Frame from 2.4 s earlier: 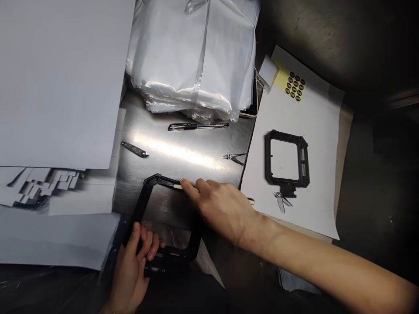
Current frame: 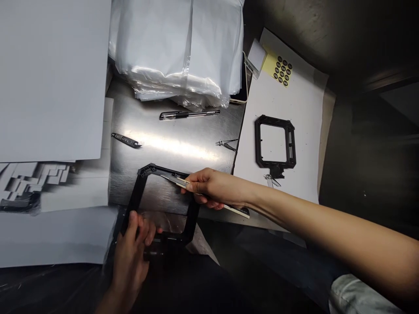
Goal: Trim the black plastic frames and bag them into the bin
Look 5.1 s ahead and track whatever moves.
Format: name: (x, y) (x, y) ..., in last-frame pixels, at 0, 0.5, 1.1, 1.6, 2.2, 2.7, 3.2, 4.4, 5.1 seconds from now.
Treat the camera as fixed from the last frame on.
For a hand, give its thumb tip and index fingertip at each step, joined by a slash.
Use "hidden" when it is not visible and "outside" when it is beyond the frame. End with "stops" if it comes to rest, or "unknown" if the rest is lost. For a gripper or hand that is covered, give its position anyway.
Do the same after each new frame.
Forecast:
craft knife with cream handle: (204, 194) (204, 160) (203, 160) (203, 160) (206, 156) (204, 163) (198, 157) (205, 175) (197, 184)
left hand: (135, 208)/(142, 227) (134, 209)/(142, 227) (133, 209)/(142, 227) (136, 210)/(144, 226) (133, 210)/(138, 230) (129, 207)/(133, 228) (130, 207)/(132, 229) (130, 208)/(127, 235) (132, 207)/(134, 227)
right hand: (187, 186)/(186, 193) (193, 160)/(185, 153) (162, 172)/(162, 175) outside/(141, 303) (193, 158)/(189, 157) (185, 168)/(179, 169) (175, 166)/(170, 169) (180, 179)/(179, 187) (190, 186)/(182, 191)

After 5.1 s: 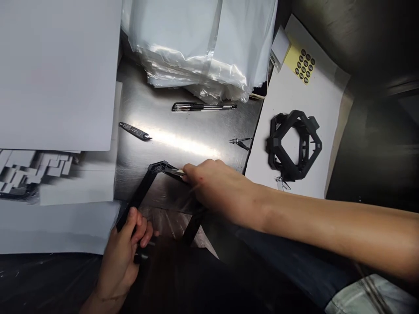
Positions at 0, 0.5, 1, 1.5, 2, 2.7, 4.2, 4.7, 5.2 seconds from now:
craft knife with cream handle: (213, 184) (208, 178) (214, 181) (219, 164) (215, 176) (209, 187) (202, 188) (197, 191) (199, 191)
right hand: (204, 186)/(195, 191) (186, 174)/(195, 185) (195, 179)/(192, 183) (193, 167)/(187, 173) (199, 179)/(182, 169) (199, 188)/(179, 170) (196, 190)/(177, 172) (193, 189)/(175, 172) (189, 190)/(176, 173)

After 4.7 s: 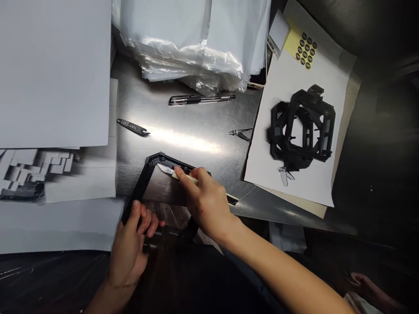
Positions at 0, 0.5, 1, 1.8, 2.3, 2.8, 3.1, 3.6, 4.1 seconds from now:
craft knife with cream handle: (198, 184) (200, 184) (202, 183) (201, 182) (210, 176) (212, 139) (223, 132) stops
right hand: (194, 181)/(175, 166) (190, 183)/(177, 167) (194, 185)/(177, 167) (192, 181)/(176, 165) (201, 177)/(183, 163) (199, 146)/(193, 138) (163, 162)/(164, 167) (161, 161)/(163, 167) (146, 266)/(159, 259)

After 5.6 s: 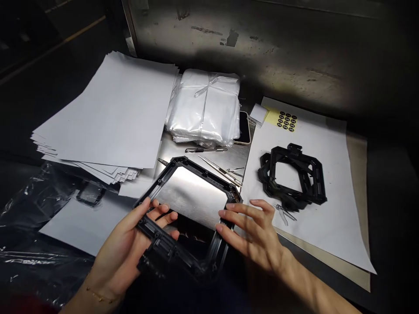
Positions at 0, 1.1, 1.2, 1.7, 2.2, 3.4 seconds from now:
black plastic frame: (189, 218) (165, 201) (161, 202) (137, 215) (115, 250) (129, 309)
clear plastic bag: hidden hidden hidden (202, 109) (188, 205) (155, 243)
left hand: (153, 200)/(158, 202) (148, 191)/(144, 195) (143, 193)/(142, 202) (138, 208)/(135, 212) (163, 210)/(166, 212) (116, 286)/(122, 259)
right hand: (224, 222)/(216, 228) (204, 197)/(199, 202) (200, 180)/(197, 180) (208, 119)/(208, 123) (163, 238)/(173, 237) (157, 289)/(163, 291)

